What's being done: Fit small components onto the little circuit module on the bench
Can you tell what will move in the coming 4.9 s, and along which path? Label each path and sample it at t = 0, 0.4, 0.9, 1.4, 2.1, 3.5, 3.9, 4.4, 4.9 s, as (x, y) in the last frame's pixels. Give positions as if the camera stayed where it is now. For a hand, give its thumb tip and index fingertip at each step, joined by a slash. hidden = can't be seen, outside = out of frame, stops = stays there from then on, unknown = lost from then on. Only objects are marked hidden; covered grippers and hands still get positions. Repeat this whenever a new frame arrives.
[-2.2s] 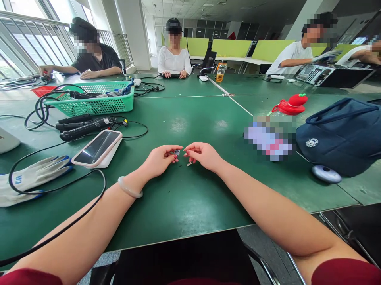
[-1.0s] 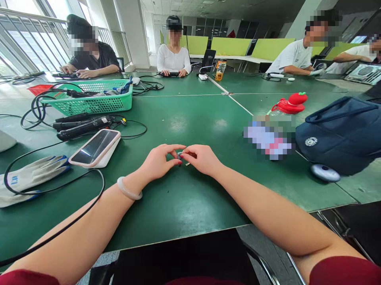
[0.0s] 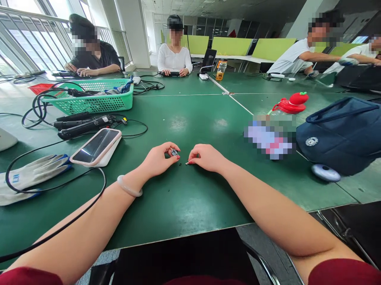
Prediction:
left hand: (179, 157)/(179, 152) (179, 158)/(180, 152) (182, 161)/(180, 154) (182, 162)/(180, 154) (181, 161)/(178, 154) (182, 163)/(178, 156) (184, 164)/(179, 157) (179, 157)/(173, 151) (181, 157)/(173, 153)
right hand: (189, 162)/(191, 163) (190, 156)/(190, 160) (182, 155)/(183, 157) (183, 154)/(185, 154) (189, 158)/(190, 161) (188, 153)/(187, 157) (184, 156)/(183, 158) (183, 160)/(181, 160) (183, 154)/(182, 156)

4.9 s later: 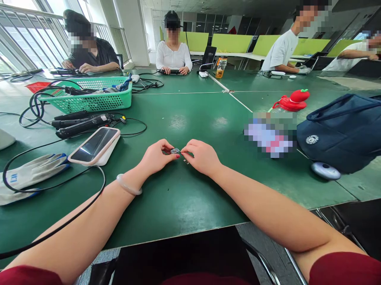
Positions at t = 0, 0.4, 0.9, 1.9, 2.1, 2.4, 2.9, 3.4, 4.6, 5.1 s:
left hand: (180, 156)/(172, 151) (182, 156)/(172, 153) (180, 155)/(174, 150) (180, 158)/(176, 151) (180, 158)/(175, 151) (180, 159)/(175, 153) (183, 163)/(175, 156) (182, 163)/(175, 156) (182, 156)/(182, 151) (182, 156)/(181, 152)
right hand: (183, 153)/(182, 155) (182, 152)/(182, 155) (184, 161)/(185, 160) (188, 158)/(190, 162) (189, 160)/(189, 162) (187, 154)/(188, 157) (183, 155)/(182, 158) (183, 154)/(181, 157) (177, 158)/(182, 156) (177, 159)/(182, 157)

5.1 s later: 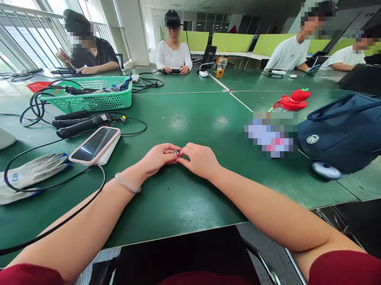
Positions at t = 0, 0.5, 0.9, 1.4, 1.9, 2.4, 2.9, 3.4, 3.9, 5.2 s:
left hand: (182, 156)/(181, 151) (150, 144)/(153, 139) (134, 145)/(137, 143) (137, 143)/(136, 140) (148, 140)/(150, 137) (178, 150)/(181, 145) (176, 148)/(180, 149) (180, 155)/(183, 146) (180, 156)/(184, 145) (181, 156)/(184, 140)
right hand: (177, 159)/(182, 157) (182, 154)/(183, 149) (186, 154)/(185, 152) (186, 154)/(185, 152) (186, 154)/(185, 152) (182, 163)/(179, 155) (183, 158)/(184, 160) (182, 151)/(183, 155) stops

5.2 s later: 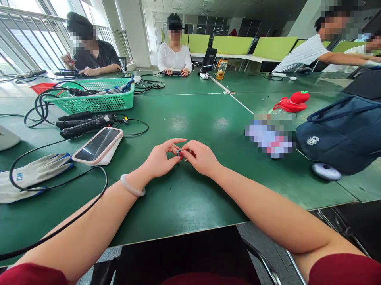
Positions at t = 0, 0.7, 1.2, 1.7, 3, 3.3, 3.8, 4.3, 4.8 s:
left hand: (182, 157)/(186, 141) (182, 159)/(186, 142) (183, 160)/(186, 142) (184, 161)/(187, 142) (179, 151)/(181, 149) (179, 151)/(181, 148) (177, 151)/(181, 147) (178, 156)/(181, 150) (183, 159)/(184, 152)
right hand: (181, 151)/(183, 155) (183, 150)/(185, 155) (181, 152)/(185, 155) (180, 155)/(183, 156) (188, 154)/(190, 157) (189, 153)/(189, 156) (190, 158)/(189, 158) (189, 154)/(189, 157) (183, 153)/(181, 155)

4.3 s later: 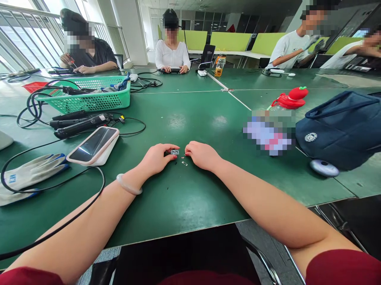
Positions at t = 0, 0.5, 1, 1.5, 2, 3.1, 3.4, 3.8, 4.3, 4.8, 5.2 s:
left hand: (176, 155)/(179, 149) (181, 158)/(182, 151) (177, 156)/(180, 149) (179, 157)/(181, 152) (181, 159)/(182, 153) (180, 156)/(178, 148) (181, 156)/(180, 147) (179, 152)/(179, 145) (179, 153)/(179, 145) (180, 156)/(181, 149) (183, 158)/(183, 152)
right hand: (187, 152)/(188, 156) (181, 152)/(179, 154) (184, 155)/(185, 158) (183, 151)/(181, 154) (182, 153)/(180, 155) (182, 151)/(183, 153) (182, 150)/(181, 149) (184, 151)/(181, 149) (184, 159)/(187, 162) (187, 157)/(188, 159) (183, 152)/(181, 154)

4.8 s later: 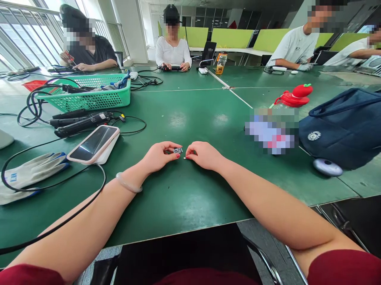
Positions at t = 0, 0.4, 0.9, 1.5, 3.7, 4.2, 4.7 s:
left hand: (181, 155)/(181, 148) (183, 157)/(183, 151) (183, 156)/(185, 149) (183, 151)/(184, 146) (133, 139)/(133, 136) (155, 142)/(157, 139) (169, 144)/(172, 140)
right hand: (188, 156)/(188, 158) (184, 151)/(182, 153) (183, 151)/(181, 154) (185, 147)/(179, 148) unknown

